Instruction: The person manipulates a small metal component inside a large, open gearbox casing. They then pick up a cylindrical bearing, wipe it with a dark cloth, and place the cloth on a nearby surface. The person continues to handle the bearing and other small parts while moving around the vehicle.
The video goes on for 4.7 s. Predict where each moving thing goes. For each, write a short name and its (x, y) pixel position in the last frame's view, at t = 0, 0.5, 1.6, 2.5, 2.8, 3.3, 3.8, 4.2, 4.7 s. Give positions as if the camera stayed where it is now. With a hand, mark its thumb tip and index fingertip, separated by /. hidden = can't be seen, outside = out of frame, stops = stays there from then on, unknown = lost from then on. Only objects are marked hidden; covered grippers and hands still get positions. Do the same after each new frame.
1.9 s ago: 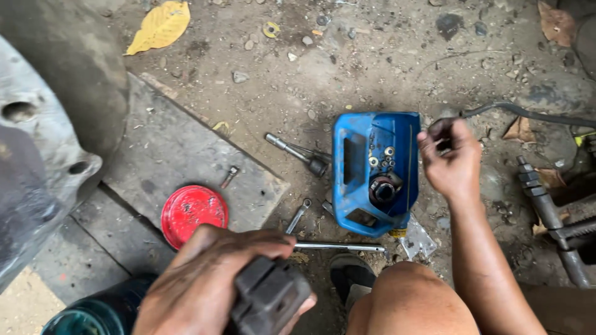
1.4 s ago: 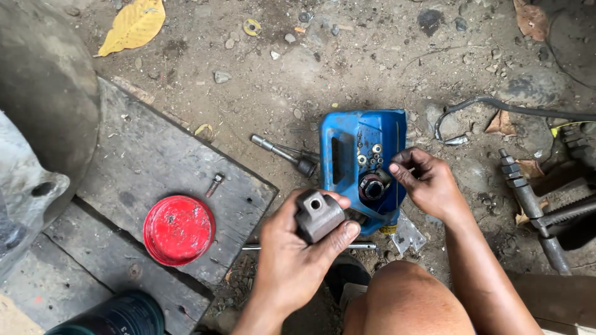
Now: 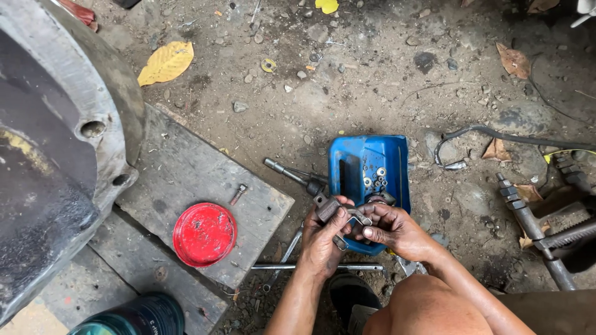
metal clutch release fork: (337, 217) (331, 219) (324, 220) (340, 221) (333, 226) (326, 259) (252, 219) (232, 188) (266, 173)
cylindrical release bearing: (377, 199) (377, 199) (372, 203) (414, 199) (438, 230) (446, 269) (409, 311) hidden (374, 231)
left hand: (344, 211)/(342, 201) (329, 208)/(334, 201) (326, 212)/(325, 204) (347, 220)/(345, 204) (351, 236)/(346, 214) (353, 284)/(353, 229) (251, 224)/(252, 183) (208, 192)/(223, 151) (250, 171)/(257, 144)
right hand: (363, 232)/(354, 215) (383, 204)/(383, 188) (383, 219)/(372, 193) (445, 200)/(392, 175) (456, 231)/(394, 178) (446, 230)/(398, 161) (360, 235)/(368, 139) (363, 240)/(392, 98) (353, 216)/(374, 140)

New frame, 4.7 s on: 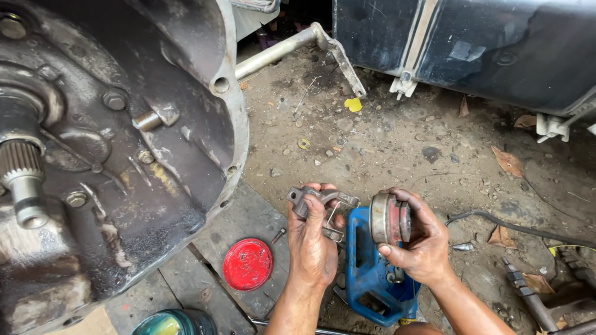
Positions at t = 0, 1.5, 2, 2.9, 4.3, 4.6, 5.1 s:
metal clutch release fork: (319, 205) (311, 208) (327, 213) (333, 215) (385, 267) (380, 259) (387, 258)
cylindrical release bearing: (390, 221) (372, 234) (377, 222) (368, 219) (367, 220) (366, 216) (379, 209)
left hand: (312, 200)/(314, 186) (327, 222)/(317, 190) (345, 240)/(334, 193) (349, 243)/(336, 195) (399, 288)/(395, 257) (398, 284)/(361, 226) (395, 271)/(360, 229)
right hand: (378, 249)/(394, 194) (377, 258)/(375, 213) (404, 203)/(368, 212) (401, 203)/(362, 200) (416, 247)/(369, 201) (414, 247)/(372, 197) (428, 244)/(379, 196)

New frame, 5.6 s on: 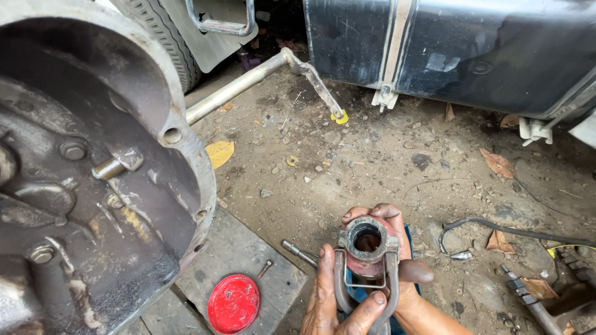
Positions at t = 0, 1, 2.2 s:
metal clutch release fork: (371, 296) (324, 274) (248, 241)
cylindrical release bearing: (367, 242) (386, 228) (353, 251)
left hand: (380, 301)/(347, 269) (324, 300)/(321, 261) (261, 257)/(244, 236)
right hand: (427, 279)/(366, 225) (440, 260)/(396, 208) (391, 251)/(354, 225)

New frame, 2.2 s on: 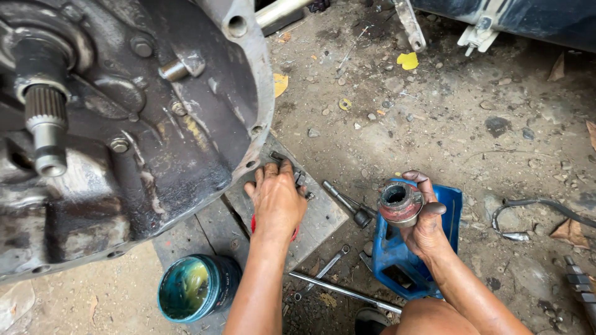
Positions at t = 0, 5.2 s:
left hand: (302, 191)/(287, 167) outside

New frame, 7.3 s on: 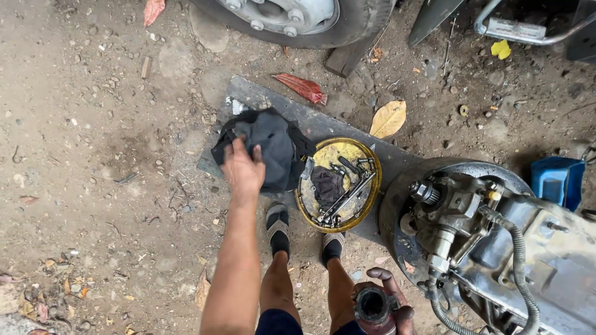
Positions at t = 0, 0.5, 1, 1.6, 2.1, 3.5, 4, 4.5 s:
small grey-brown rag: (327, 184) (323, 178) (316, 202) hidden hidden hidden hidden hidden
left hand: (258, 147)/(246, 138) (323, 185)/(314, 179) (317, 204)/(312, 198) unknown

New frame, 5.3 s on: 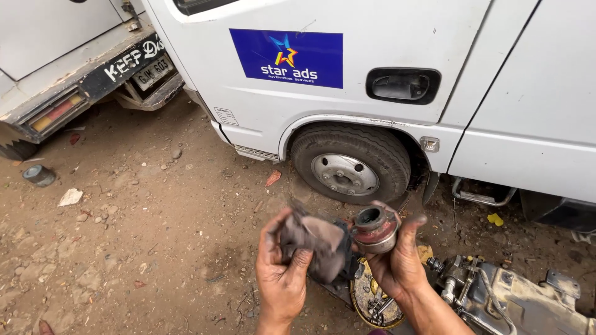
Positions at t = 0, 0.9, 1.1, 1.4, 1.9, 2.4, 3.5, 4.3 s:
cylindrical release bearing: (375, 229) (375, 242) (372, 248) (371, 258) (367, 260) (406, 271) (441, 322) (359, 290)
small grey-brown rag: (315, 244) (356, 201) (335, 204) (317, 222) (298, 220) (327, 280) (392, 295) hidden
left hand: (311, 247)/(291, 215) (352, 211)/(353, 199) (337, 193)/(334, 190) (326, 212)/(319, 201) (300, 217)/(296, 197) (328, 285)/(326, 265) (396, 307)/(386, 289) (350, 306)/(357, 264)
right hand: (426, 219)/(375, 204) (382, 249)/(387, 197) (385, 265)/(399, 199) (364, 308)/(409, 222) (386, 281)/(386, 211) (451, 265)/(400, 257) (470, 309)/(441, 315) (382, 295)/(381, 272)

